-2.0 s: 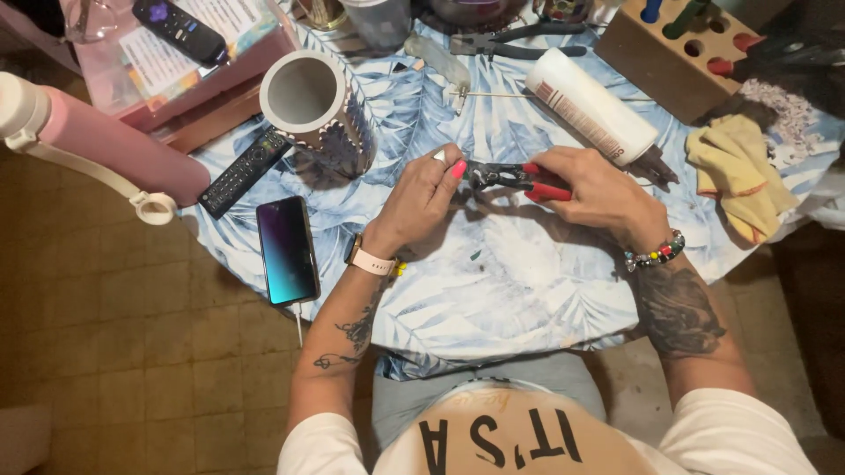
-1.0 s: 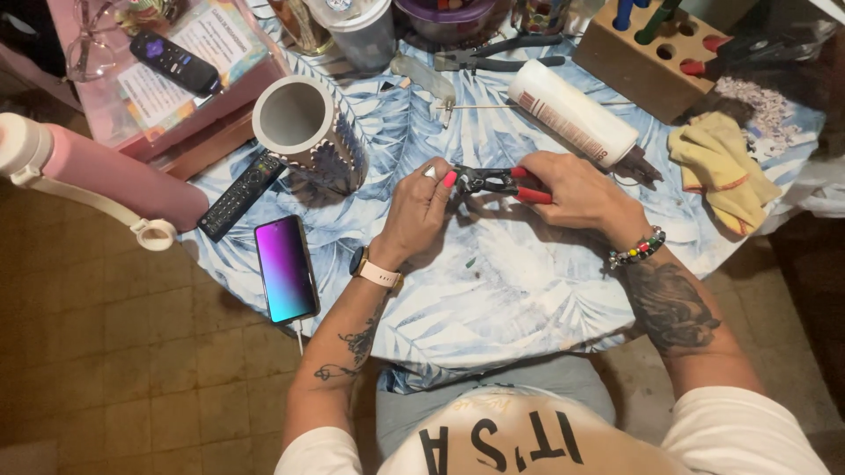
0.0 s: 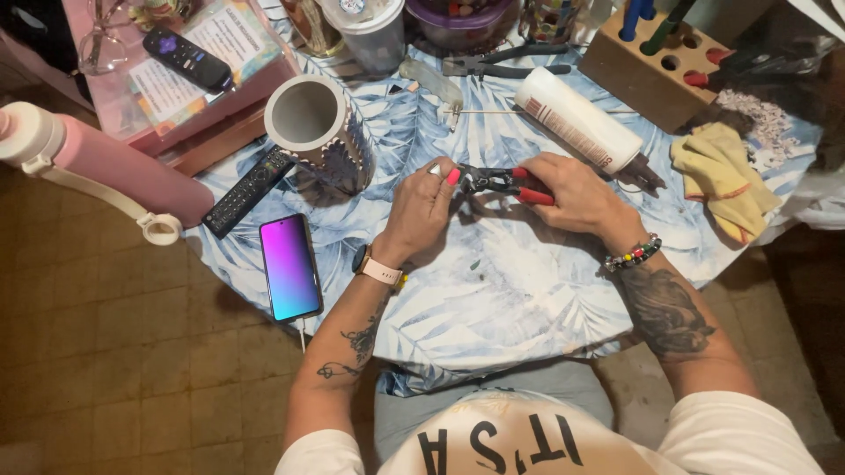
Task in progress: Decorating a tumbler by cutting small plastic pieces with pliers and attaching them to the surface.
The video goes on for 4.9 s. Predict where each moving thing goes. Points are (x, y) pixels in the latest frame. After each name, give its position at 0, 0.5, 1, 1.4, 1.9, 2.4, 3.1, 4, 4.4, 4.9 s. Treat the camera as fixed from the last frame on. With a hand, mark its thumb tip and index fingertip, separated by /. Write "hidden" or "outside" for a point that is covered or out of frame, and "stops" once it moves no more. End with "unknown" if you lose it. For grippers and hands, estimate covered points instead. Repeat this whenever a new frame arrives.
right hand: (529, 208)/(517, 172) (528, 207)/(517, 174) (529, 206)/(529, 185) (527, 212)/(516, 175) (527, 208)/(520, 177) (529, 208)/(519, 175) (527, 206)/(523, 177) (524, 204)/(519, 170) stops

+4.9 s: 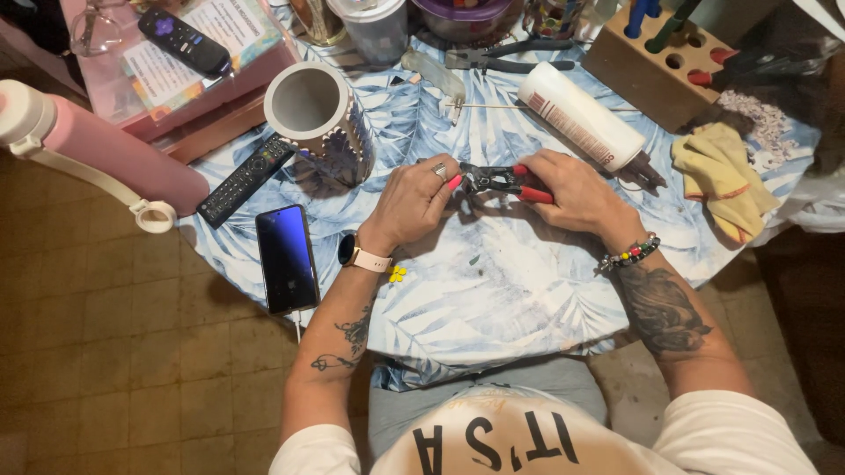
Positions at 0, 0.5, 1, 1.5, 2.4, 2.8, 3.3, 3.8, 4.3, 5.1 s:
red-handled tile nippers: (511, 181) (512, 183) (513, 182) (513, 179) (525, 158) (521, 158) (551, 221) stops
dark green leaf-shaped piece: hidden hidden hidden hidden (464, 165) (465, 167) (459, 217) (454, 264) (448, 311) (448, 310)
small dark green sliver: (474, 260) (474, 260) (474, 260) (474, 260) (474, 260) (474, 260) (474, 260) (474, 260) (471, 278) (467, 303)
left hand: (458, 181)/(452, 188) (459, 183)/(454, 191) (460, 182)/(454, 191) (458, 181)/(454, 188) (460, 186)/(461, 177) (464, 175)/(460, 179) (477, 244)/(466, 244) (466, 325)/(452, 326) (456, 326)/(433, 308) (446, 328)/(437, 308)
right hand: (526, 206)/(517, 168) (527, 205)/(521, 174) (528, 202)/(531, 181) (530, 206)/(519, 170) (537, 187)/(528, 155) (530, 186)/(541, 148) (541, 247)/(580, 206) (512, 256)/(528, 231) (474, 291)/(470, 287) (469, 314)/(473, 300)

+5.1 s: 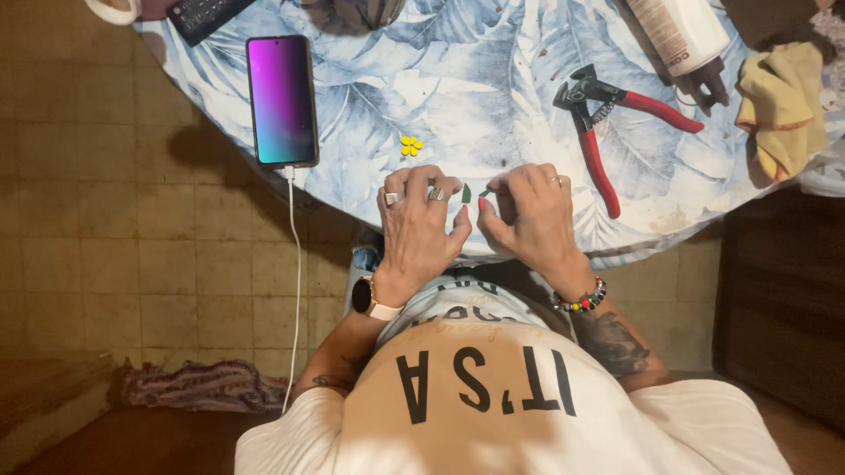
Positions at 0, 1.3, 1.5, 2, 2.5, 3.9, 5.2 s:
left hand: (461, 212)/(457, 188) (461, 206)/(456, 191) (462, 207)/(456, 192) (444, 224)/(425, 200) (428, 224)/(405, 207) (427, 185)/(422, 171) (424, 180)/(425, 168)
right hand: (484, 204)/(494, 189) (474, 204)/(482, 191) (474, 203)/(482, 190) (525, 217)/(537, 210) (560, 218)/(560, 217) (549, 46)/(552, 30) outside

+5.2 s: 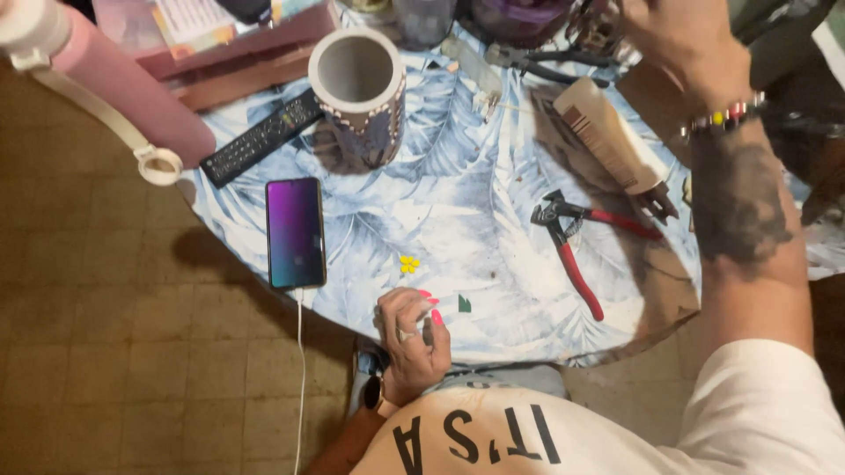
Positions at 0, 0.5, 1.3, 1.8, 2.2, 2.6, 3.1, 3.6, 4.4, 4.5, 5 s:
red-handled tile nippers: (574, 230) (574, 230) (574, 230) (574, 230) (581, 240) (643, 237) (611, 250) (564, 268) (549, 285) stops
lime green tile piece: hidden hidden (482, 212) (487, 297) (482, 309) (438, 306) (475, 314) (493, 311) stops
left hand: (432, 312)/(432, 303) (426, 305)/(427, 296) (430, 322)/(428, 311) (483, 317)/(468, 276) (489, 322)/(484, 297) (446, 315)/(436, 303) (465, 318)/(462, 297) (478, 307)/(481, 295) (488, 311)/(489, 299) stops

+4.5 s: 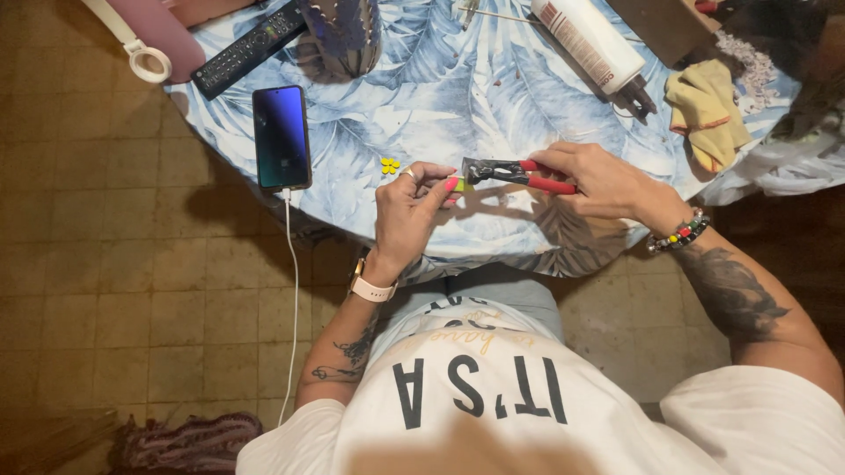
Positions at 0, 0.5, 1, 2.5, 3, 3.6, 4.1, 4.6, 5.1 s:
red-handled tile nippers: (519, 173) (519, 174) (539, 125) (510, 70) (511, 75) (510, 73) (514, 71) (508, 88) (512, 84)
lime green tile piece: (458, 186) (458, 185) (480, 131) (437, 51) (444, 56) (446, 57) (443, 54) (452, 63) (445, 50)
left hand: (452, 180)/(453, 171) (454, 182)/(455, 173) (476, 126)/(478, 123) (436, 52)/(437, 43) (438, 51)/(440, 40) (443, 58)/(445, 47) (444, 60)/(444, 35) (447, 55)/(453, 47) (436, 49)/(442, 22)
right hand: (556, 196)/(528, 163) (554, 198)/(526, 166) (570, 149)/(555, 125) (512, 85)/(515, 83) (516, 88)/(515, 71) (518, 92)/(516, 70) (523, 92)/(520, 68) (523, 106)/(520, 84) (526, 101)/(521, 78)

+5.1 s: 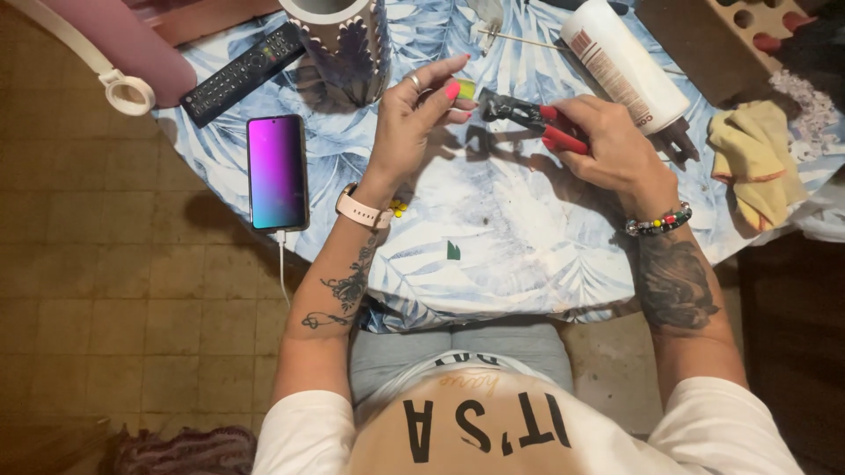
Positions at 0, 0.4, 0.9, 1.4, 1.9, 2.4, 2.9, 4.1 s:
lime green tile piece: (465, 90) (444, 75) (452, 79) (476, 97) (474, 98) (474, 101) (476, 104) (481, 114)
left hand: (455, 89)/(463, 57) (443, 82)/(439, 75) (453, 89)/(450, 74) (469, 98)/(468, 89) (465, 92)/(466, 82) (464, 92)/(467, 82) (469, 96)/(470, 85) (474, 108)/(469, 121)
right hand: (554, 144)/(549, 117) (561, 140)/(553, 107) (563, 142)/(551, 104) (557, 145)/(549, 114) (551, 155)/(544, 112) (549, 160)/(539, 113) (552, 162)/(539, 115) (552, 166)/(540, 127)

